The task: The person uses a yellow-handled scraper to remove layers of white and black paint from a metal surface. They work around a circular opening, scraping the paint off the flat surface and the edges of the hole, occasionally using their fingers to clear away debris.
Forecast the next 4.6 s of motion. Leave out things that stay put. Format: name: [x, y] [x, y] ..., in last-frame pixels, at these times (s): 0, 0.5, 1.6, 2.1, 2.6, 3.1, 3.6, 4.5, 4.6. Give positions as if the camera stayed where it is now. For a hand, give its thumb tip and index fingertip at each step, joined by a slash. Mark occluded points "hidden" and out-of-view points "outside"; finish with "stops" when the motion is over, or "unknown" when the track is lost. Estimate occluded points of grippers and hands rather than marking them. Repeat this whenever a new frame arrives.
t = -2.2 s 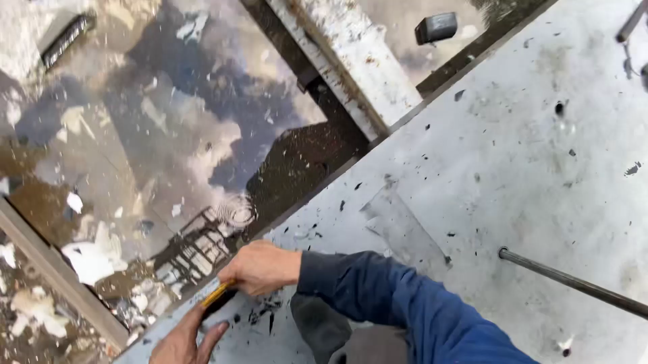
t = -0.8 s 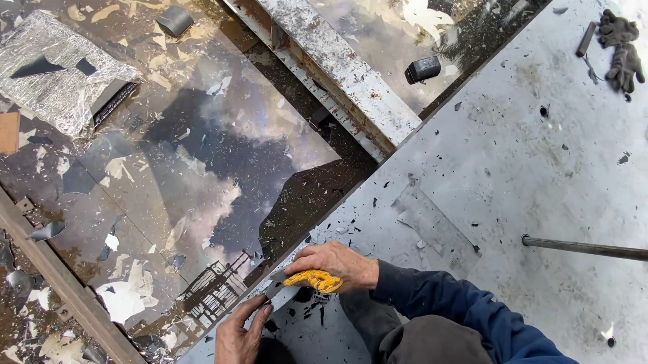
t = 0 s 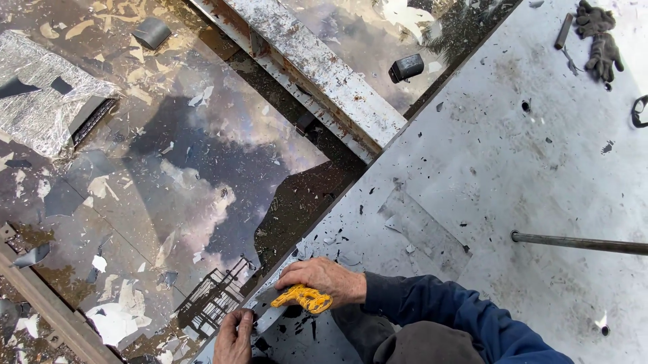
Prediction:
yellow-handled scraper: [292, 295] [291, 290] [308, 280] [316, 294] [321, 286] [315, 264] [334, 259] [326, 249] [317, 262]
left hand: [248, 313]/[250, 316] [250, 313]/[252, 316] [273, 319]/[264, 298] [269, 314]/[261, 294] [271, 313]/[263, 291] [270, 320]/[260, 294] [271, 312]/[265, 289] [275, 309]/[274, 285] [276, 305]/[272, 283]
right hand: [292, 303]/[277, 287] [292, 296]/[276, 279] [305, 279]/[291, 269] [310, 293]/[296, 283] [309, 274]/[299, 264] [308, 267]/[303, 260] [317, 264]/[324, 264] [314, 254]/[311, 240] [315, 261]/[307, 249]

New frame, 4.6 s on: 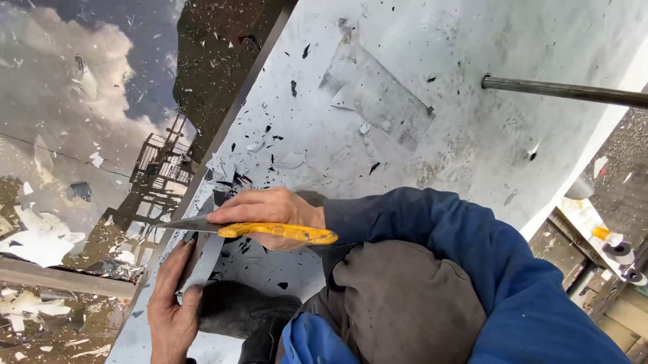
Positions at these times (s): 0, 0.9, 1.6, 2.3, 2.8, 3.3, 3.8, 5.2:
yellow-handled scraper: [238, 230] [249, 202] [271, 224] [289, 183] [273, 198] [282, 163] [274, 196] [243, 187]
left hand: [199, 283]/[187, 248] [201, 291]/[189, 258] [198, 280]/[185, 249] [199, 270]/[191, 244] [206, 268]/[192, 248] [192, 258]/[180, 240] [201, 255]/[188, 240] [203, 252]/[192, 240]
right hand: [234, 226]/[214, 219] [235, 216]/[229, 204] [260, 244]/[238, 235] [290, 195]/[267, 191] [265, 214]/[252, 208] [266, 185]/[247, 174] [244, 210]/[233, 203] [226, 197]/[226, 192]

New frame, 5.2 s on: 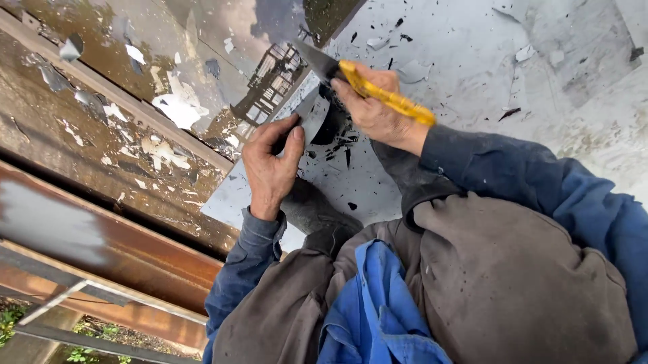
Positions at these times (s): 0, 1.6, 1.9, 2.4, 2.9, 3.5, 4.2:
yellow-handled scraper: [355, 79] [434, 6] [300, 38] [267, 51] [291, 20] [294, 26] [297, 43]
left hand: [299, 131]/[293, 117] [248, 168]/[241, 159] [224, 154]/[211, 138] [260, 94]/[255, 83] [283, 48]/[286, 46] [293, 64]/[291, 56] [289, 84]/[284, 78]
right hand: [336, 84]/[337, 78] [410, 48]/[400, 53] [289, 66]/[288, 44] [267, 80]/[272, 68] [270, 38]/[278, 26] [295, 51]/[314, 26] [306, 72]/[328, 46]

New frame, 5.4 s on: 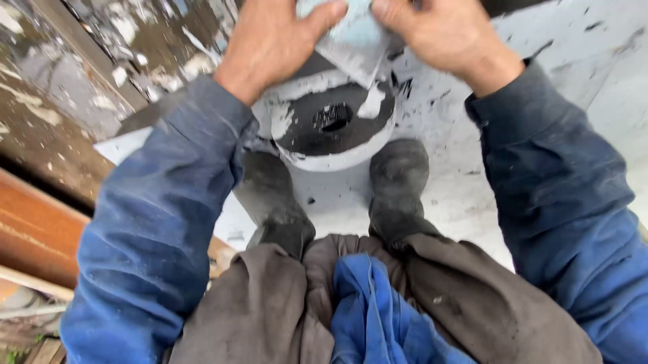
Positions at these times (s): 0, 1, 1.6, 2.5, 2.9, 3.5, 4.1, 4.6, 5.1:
yellow-handled scraper: [362, 12] outside [361, 7] [358, 30] outside [353, 22] [341, 19] [337, 26] [348, 32]
left hand: [340, 18]/[333, 3] [340, 41]/[312, 53] [346, 51]/[318, 58] [342, 76]/[306, 86] [341, 32]/[310, 31] [339, 74]/[307, 86] [335, 74]/[304, 85] [335, 83]/[294, 104] [341, 92]/[303, 111]
right hand: [378, 7]/[384, 2] [361, 13]/outside [372, 29]/[381, 21] [370, 53]/[385, 40] [374, 10]/[388, 7] [368, 38]/[380, 43] [358, 35]/[374, 42] [355, 41]/[366, 45] [368, 48]/[388, 65]

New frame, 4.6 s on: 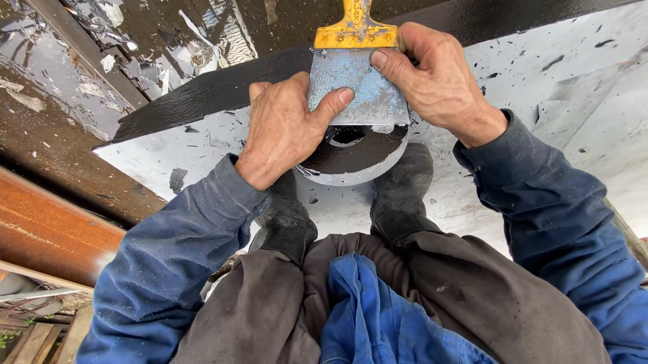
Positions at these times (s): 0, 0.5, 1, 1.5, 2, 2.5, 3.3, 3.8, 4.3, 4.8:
yellow-handled scraper: [355, 42] [367, 49] [373, 21] [353, 47] [381, 62] [350, 9] [371, 14] [373, 9] [391, 4] [392, 4]
left hand: [352, 99]/[308, 118] [359, 109]/[318, 126] [364, 74]/[320, 72] [353, 100]/[313, 115] [358, 111]/[325, 125] [324, 41]/[322, 30] [345, 52]/[327, 46] [341, 19]/[321, 14] [359, 8]/outside [355, 17]/outside
right hand: [374, 58]/[383, 60] [387, 67]/[406, 82] [399, 47]/[414, 52] [379, 61]/[397, 73] [406, 91]/[428, 111] [358, 18]/[362, 10] [371, 40]/[391, 34] [382, 14]/[392, 5] [395, 12]/[400, 6] [398, 10]/[405, 10]

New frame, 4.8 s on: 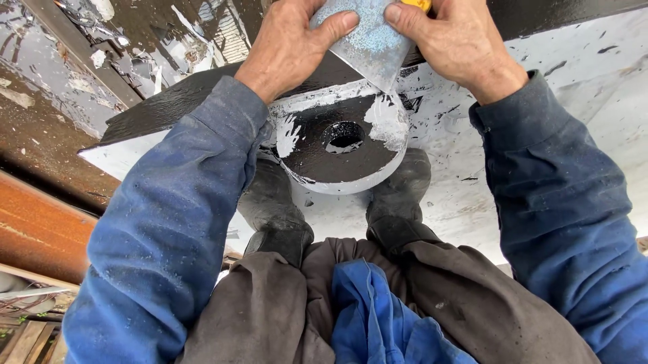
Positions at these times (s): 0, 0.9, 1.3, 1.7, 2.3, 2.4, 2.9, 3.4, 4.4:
yellow-handled scraper: [390, 10] [386, 7] [378, 7] [372, 18] [381, 4] [374, 4] [384, 9] [370, 12] [369, 15]
left hand: [351, 23]/outside [346, 24]/outside [341, 36]/[327, 34] [346, 29]/[331, 13] [344, 33]/[332, 29] [341, 39]/[329, 38] [344, 30]/[328, 23] [341, 47]/[327, 51] [335, 49]/[320, 47]
right hand: [395, 16]/[403, 16] [390, 16]/[391, 10] [377, 19]/[372, 14] [384, 14]/[389, 10] [380, 18]/[374, 9] [375, 19]/[365, 6] [386, 17]/[382, 6] [372, 30]/[365, 18] [371, 47]/[382, 37]

